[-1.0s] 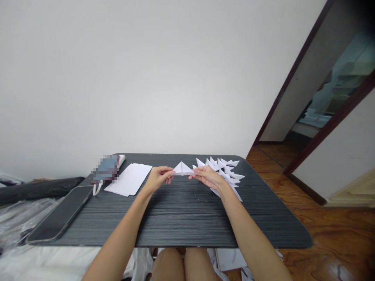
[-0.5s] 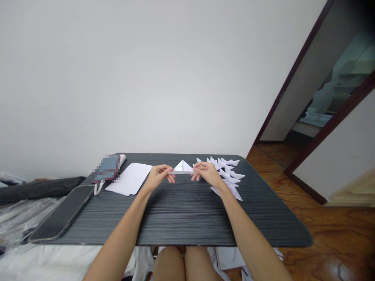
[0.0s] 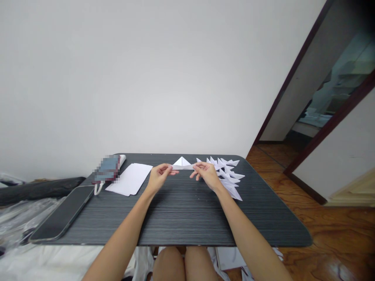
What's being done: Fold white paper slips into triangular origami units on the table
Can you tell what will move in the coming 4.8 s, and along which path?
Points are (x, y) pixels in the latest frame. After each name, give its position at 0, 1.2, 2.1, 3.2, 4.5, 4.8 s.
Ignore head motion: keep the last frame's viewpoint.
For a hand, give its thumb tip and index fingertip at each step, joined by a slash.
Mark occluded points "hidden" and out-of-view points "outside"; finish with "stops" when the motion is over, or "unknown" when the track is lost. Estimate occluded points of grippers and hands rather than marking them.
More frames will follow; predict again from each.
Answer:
white folded origami paper: (182, 164) (183, 165) (185, 167) (183, 170) (184, 167) (185, 176)
left hand: (173, 167)/(175, 167) (174, 169)/(176, 165) (179, 171)/(176, 168) (175, 171)/(173, 167) (174, 169)/(175, 169) (175, 177)/(177, 176)
right hand: (194, 166)/(193, 167) (191, 171)/(189, 169) (193, 166)/(195, 167) (195, 174)/(191, 174) (195, 166)/(193, 166) (194, 172)/(193, 171)

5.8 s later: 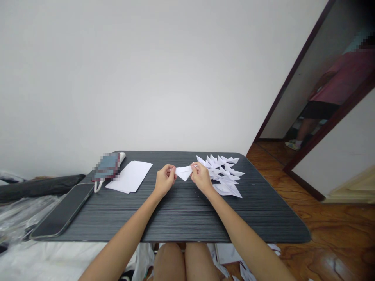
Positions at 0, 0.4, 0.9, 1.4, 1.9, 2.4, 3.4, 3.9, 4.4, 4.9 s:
left hand: (176, 169)/(177, 171) (175, 166)/(177, 172) (183, 176)/(185, 172) (180, 172)/(182, 170) (178, 170)/(182, 167) (181, 172)/(179, 164) (180, 172)/(180, 170) (178, 171)/(179, 169) (179, 169)/(180, 171) (181, 171)/(182, 174)
right hand: (192, 166)/(190, 167) (193, 164)/(190, 166) (184, 171)/(184, 162) (185, 173)/(180, 169) (188, 170)/(182, 165) (186, 169)/(185, 161) (186, 174)/(186, 174) (191, 165)/(186, 169) (190, 165)/(185, 164) (190, 166)/(187, 162)

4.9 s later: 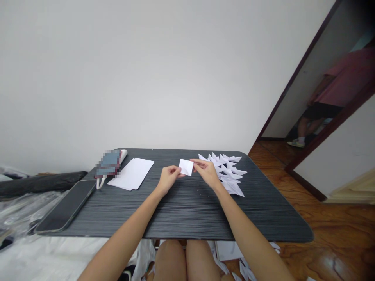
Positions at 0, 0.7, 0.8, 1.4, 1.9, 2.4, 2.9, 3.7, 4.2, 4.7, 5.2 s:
white folded origami paper: (186, 167) (188, 168) (187, 168) (189, 168) (185, 171) (185, 180) stops
left hand: (183, 169)/(184, 172) (186, 170)/(186, 173) (185, 170)/(186, 173) (185, 170)/(186, 173) (179, 171)/(182, 170) (184, 185)/(187, 185) (182, 181)/(185, 183) (179, 176)/(181, 178) stops
right hand: (192, 165)/(189, 161) (196, 163)/(189, 161) (195, 162)/(189, 162) (195, 163)/(191, 167) (191, 170)/(189, 165) (189, 179)/(187, 181) (187, 181)/(185, 181) (189, 178)/(187, 180) (188, 177)/(189, 180) stops

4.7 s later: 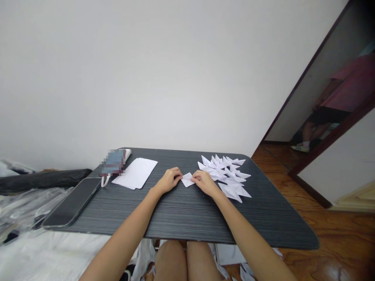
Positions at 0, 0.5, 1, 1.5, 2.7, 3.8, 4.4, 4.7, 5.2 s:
left hand: (182, 176)/(183, 179) (181, 175)/(181, 178) (182, 177)/(183, 178) (186, 177)/(184, 180) (184, 179)/(185, 178) (184, 178)/(183, 182) (183, 179)/(181, 180) (183, 178)/(186, 179) (185, 187)/(188, 186)

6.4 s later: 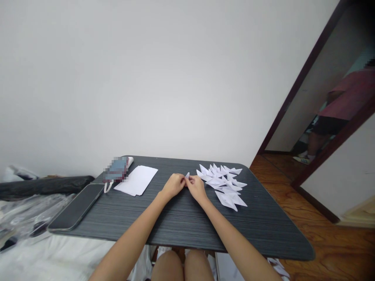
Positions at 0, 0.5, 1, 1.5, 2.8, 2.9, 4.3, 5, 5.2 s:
left hand: (185, 180)/(185, 184) (185, 172)/(188, 170) (190, 174)/(190, 171) (190, 173)/(191, 176) (188, 172)/(190, 180) (189, 173)/(190, 179) (188, 180)/(189, 176) stops
right hand: (185, 178)/(185, 181) (192, 172)/(188, 168) (190, 174)/(191, 162) (190, 173)/(188, 174) (191, 174)/(187, 174) (191, 174)/(188, 175) (195, 175)/(193, 174) (194, 180)/(191, 179) (194, 178)/(193, 179)

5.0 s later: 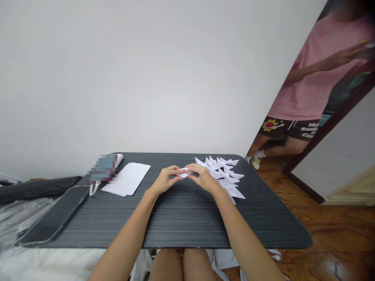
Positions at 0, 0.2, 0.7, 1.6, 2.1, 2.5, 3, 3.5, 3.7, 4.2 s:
white folded origami paper: (184, 173) (186, 171) (185, 169) (184, 169) (181, 173) (184, 174) (183, 169) (186, 174) (186, 176) (197, 172)
left hand: (183, 178)/(187, 172) (183, 176)/(186, 173) (183, 174)/(184, 174) (178, 165)/(182, 169) (183, 176)/(183, 172) (183, 175)/(186, 177) (177, 169)/(180, 171) (181, 176)/(183, 175) (183, 177)/(183, 176) (149, 172)/(141, 166)
right hand: (189, 176)/(185, 175) (188, 174)/(187, 175) (188, 173)/(188, 173) (193, 164)/(189, 167) (188, 169)/(185, 171) (186, 171)/(184, 175) (191, 166)/(186, 166) (190, 174)/(184, 168) (191, 175)/(183, 168) (211, 160)/(205, 160)

